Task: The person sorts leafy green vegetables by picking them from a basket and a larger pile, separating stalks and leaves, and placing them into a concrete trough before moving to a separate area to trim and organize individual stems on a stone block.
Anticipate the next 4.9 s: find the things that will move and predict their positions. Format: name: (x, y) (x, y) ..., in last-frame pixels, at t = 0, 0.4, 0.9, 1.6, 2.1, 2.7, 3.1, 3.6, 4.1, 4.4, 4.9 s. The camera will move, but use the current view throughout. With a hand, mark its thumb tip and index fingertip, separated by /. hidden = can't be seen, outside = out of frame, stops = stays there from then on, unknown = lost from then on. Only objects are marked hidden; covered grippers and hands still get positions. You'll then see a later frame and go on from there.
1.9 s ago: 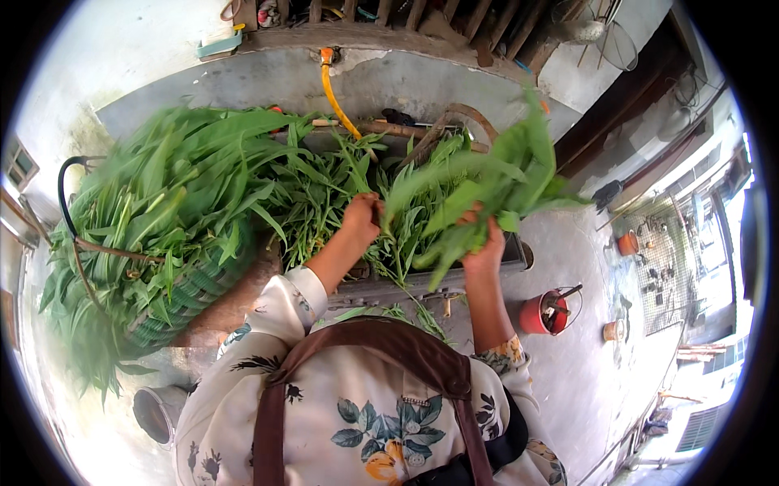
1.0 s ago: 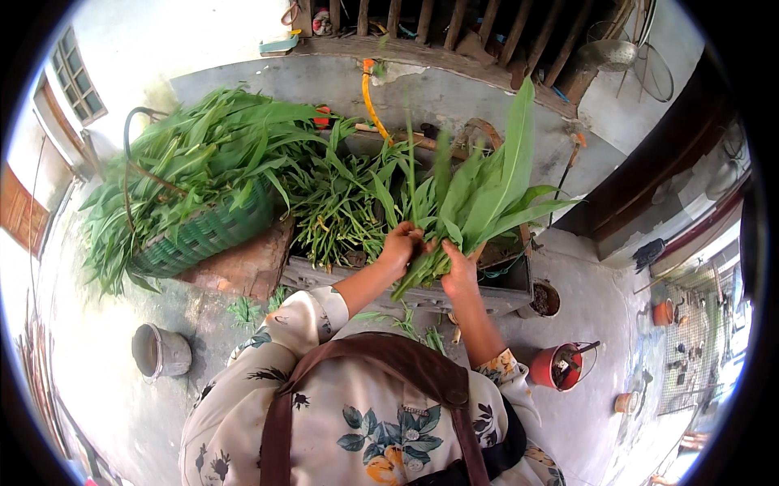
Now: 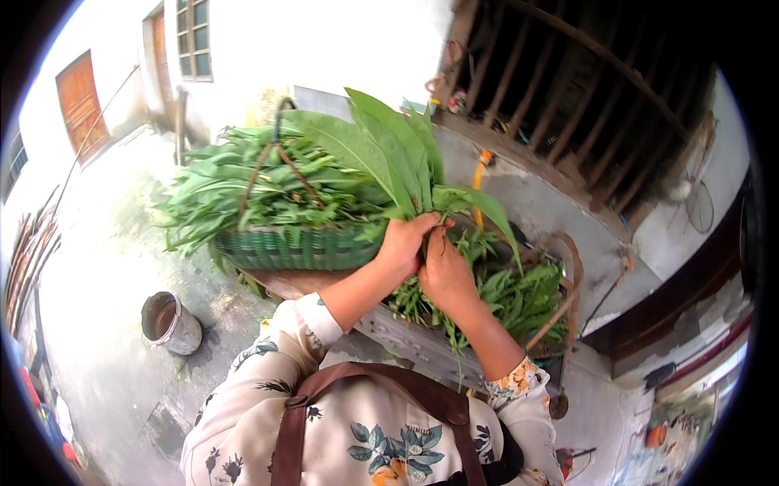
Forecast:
bunch of long green leaves: (402, 170) (212, 65) (201, 122) (208, 116) (226, 120) (272, 119) (230, 144) hidden hidden hidden hidden
thin bare green stalk: hidden hidden hidden hidden hidden (511, 349) (574, 372) (558, 370) (529, 298) (485, 298) hidden
long leafy green stalk: hidden hidden hidden hidden hidden hidden hidden hidden hidden (435, 252) (504, 216)
left hand: (441, 217)/(444, 211) (243, 69)/(246, 68) (214, 112)/(216, 114) (225, 113)/(228, 114) (249, 117)/(251, 121) (277, 138)/(277, 148) (243, 135)/(245, 143) (370, 261)/(369, 261) (426, 280)/(414, 282) (428, 265)/(428, 265) (440, 268)/(446, 264)
right hand: (429, 259)/(438, 229) (358, 202)/(372, 164) (352, 217)/(361, 194) (371, 233)/(369, 227) (418, 287)/(417, 282) (527, 351)/(520, 347) (595, 397)/(589, 388) (563, 380)/(560, 372) (521, 323)/(523, 317) (479, 321)/(482, 312) (502, 250)/(505, 242)

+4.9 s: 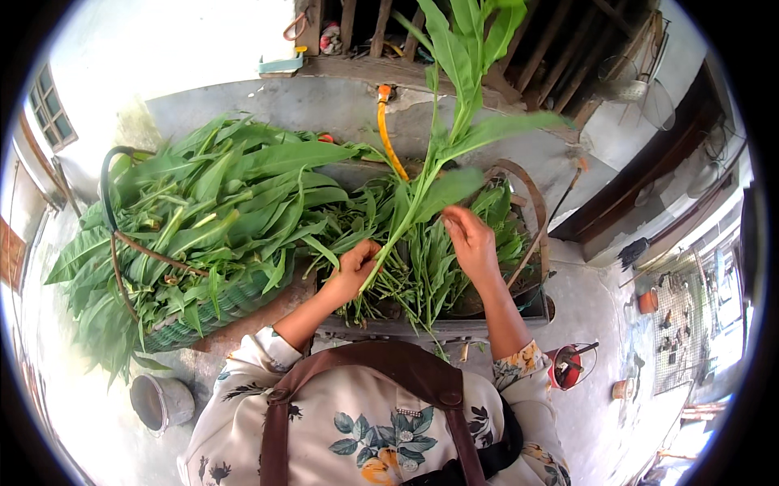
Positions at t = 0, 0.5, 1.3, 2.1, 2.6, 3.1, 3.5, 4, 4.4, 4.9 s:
long leafy green stalk: (432, 170) (396, 231) (424, 225) (435, 203) (446, 222) (444, 260) (375, 194) hidden hidden hidden
left hand: (375, 262)/(380, 255) (376, 255)/(384, 264) (398, 264)/(395, 263) (377, 269)/(379, 277) (375, 280)/(374, 289) (369, 294)/(367, 305) (350, 245)/(354, 248) (325, 264)/(324, 258) (321, 261)/(324, 250) (303, 304)/(306, 291)
right hand: (446, 224)/(446, 211) (405, 252)/(402, 231) (416, 263)/(419, 250) (451, 215)/(452, 206) (476, 205)/(482, 192) (491, 209)/(489, 197) (422, 278)/(424, 276) (414, 309)/(418, 303) (409, 323)/(412, 318) (400, 349)/(402, 345)

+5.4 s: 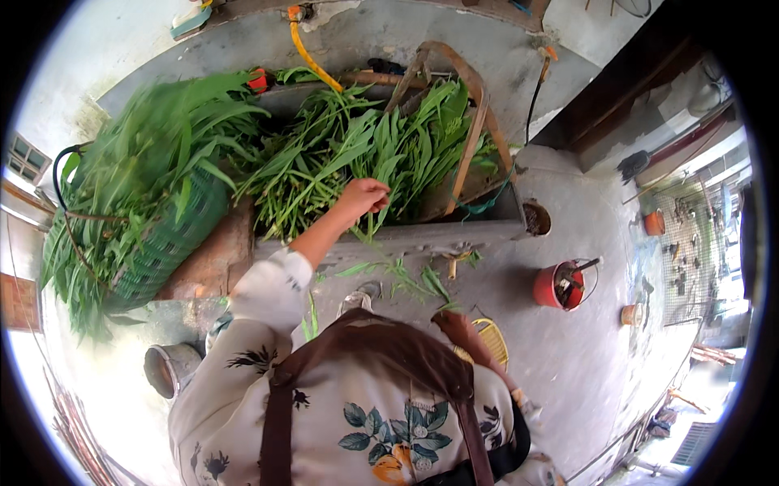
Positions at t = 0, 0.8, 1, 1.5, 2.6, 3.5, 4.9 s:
left hand: (382, 192)/(387, 190) (394, 147)/(391, 136) (430, 133)/(435, 120) (444, 152)/(440, 141) (373, 109)/(381, 120) (475, 147)/(478, 142) (416, 148)/(413, 149)
right hand: (434, 319)/(437, 319) (448, 320)/(448, 321) (446, 318)/(446, 320) (450, 335)/(451, 337) (451, 306)/(451, 308) (461, 323)/(460, 328) (450, 320)/(451, 322)

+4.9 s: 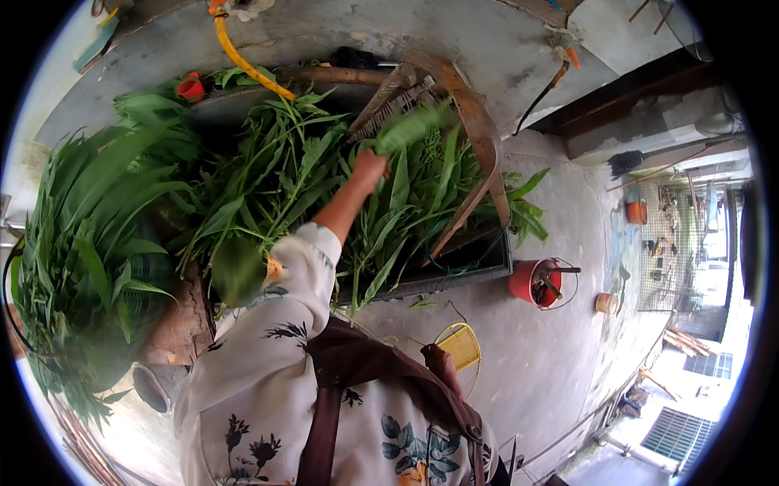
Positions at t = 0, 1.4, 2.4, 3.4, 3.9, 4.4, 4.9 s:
bunch of broad green leaves: (408, 128) (408, 117) (369, 166) (142, 431) (160, 482) hidden (45, 283)
left hand: (392, 165)/(388, 163) (388, 142)/(384, 144) (364, 198)/(370, 185) (123, 435)/(122, 423) (154, 481)/(154, 473) unknown
right hand: (424, 353)/(424, 353) (417, 356)/(421, 357) (386, 262)/(380, 232) (413, 217)/(410, 194) (375, 292)/(370, 281) (334, 315)/(333, 305) (283, 379)/(285, 371)

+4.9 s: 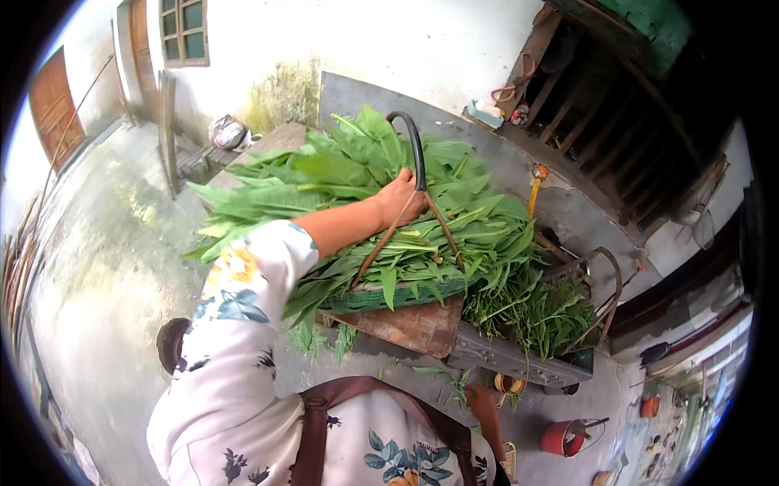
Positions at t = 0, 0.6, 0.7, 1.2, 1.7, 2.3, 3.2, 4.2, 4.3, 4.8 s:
green woven basket of leaves: (389, 249) (389, 249) (389, 249) (389, 249) (389, 249) (413, 234) (417, 276) outside outside outside
left hand: (413, 205)/(417, 196) (401, 180)/(404, 148) (392, 171)/(394, 142) (346, 138)/(356, 127) (369, 124)/(374, 119) (383, 115)/(394, 117) (402, 114)/(389, 125) outside outside outside
right hand: (467, 393)/(467, 390) (438, 441)/(438, 440) (433, 447)/(433, 446) (426, 432)/(426, 432) (424, 412)/(425, 415) (421, 422)/(420, 425) (371, 466)/(372, 467) outside outside outside

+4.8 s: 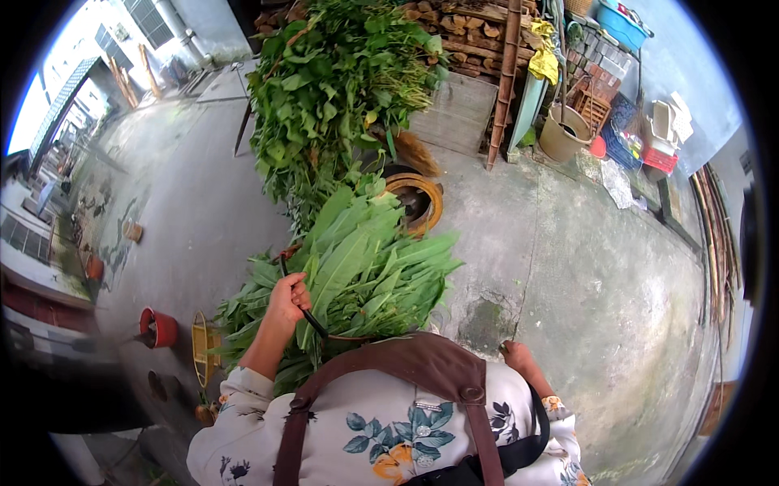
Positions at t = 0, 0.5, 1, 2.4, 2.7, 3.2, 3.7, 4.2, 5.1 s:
green woven basket of leaves: (347, 286) (412, 208) (419, 167) (390, 192) (390, 192) (390, 192) hidden hidden hidden
left hand: (302, 273)/(291, 287) (393, 187)/(379, 191) (408, 152)/(399, 154) (415, 315)/(403, 320) (421, 370)/(408, 374) (425, 463)/(421, 463) outside outside outside
right hand: (500, 349)/(503, 347) (539, 306)/(542, 306) (523, 276)/(526, 280) unknown

